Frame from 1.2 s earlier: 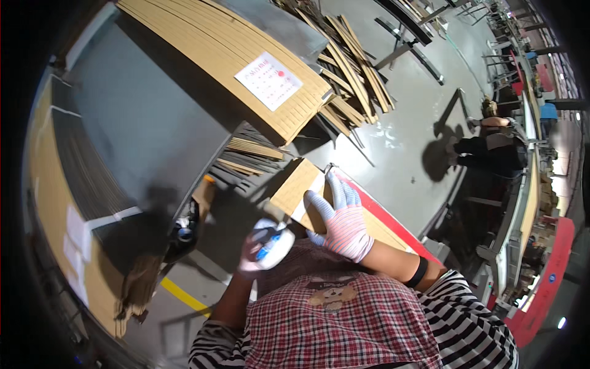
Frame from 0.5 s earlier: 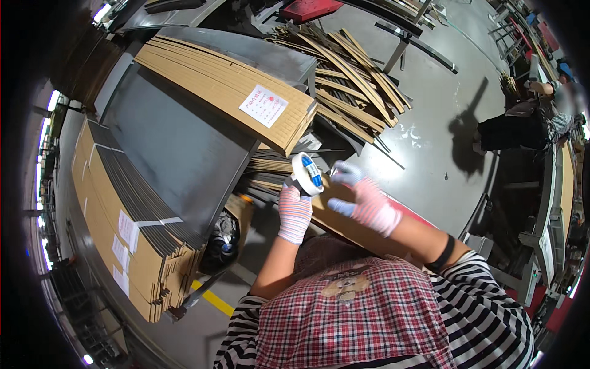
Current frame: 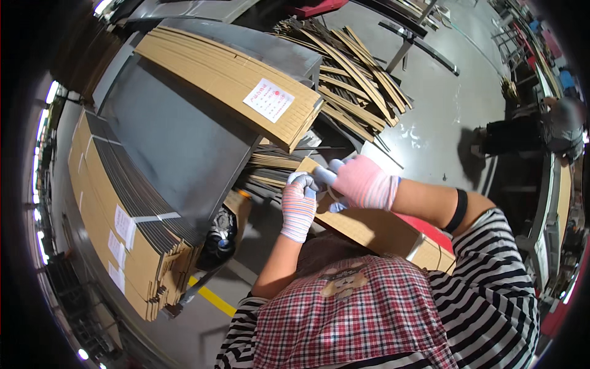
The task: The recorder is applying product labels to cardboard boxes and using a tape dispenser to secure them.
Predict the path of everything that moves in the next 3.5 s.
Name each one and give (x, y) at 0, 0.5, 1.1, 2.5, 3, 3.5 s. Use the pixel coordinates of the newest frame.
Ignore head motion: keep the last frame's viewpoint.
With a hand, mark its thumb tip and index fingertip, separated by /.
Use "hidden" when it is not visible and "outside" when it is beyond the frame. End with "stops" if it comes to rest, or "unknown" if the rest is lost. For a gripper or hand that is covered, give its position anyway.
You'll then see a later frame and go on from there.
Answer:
white tape roll with blue dispenser: (320, 189) hidden hidden hidden (320, 302) (320, 302)
taped bundle of flat cardboard boxes: (373, 228) (373, 228) (373, 228) (449, 296) (294, 293) (300, 309)
left hand: (310, 185)/(313, 185) (302, 175)/(300, 165) (373, 203)/(368, 192) (340, 322)/(359, 301) (293, 330)/(275, 319) (298, 332)/(281, 320)
right hand: (337, 205)/(331, 172) (334, 165)/(324, 159) (345, 154)/(342, 151) (478, 346)/(479, 321) (317, 316)/(303, 291) (314, 343)/(299, 324)

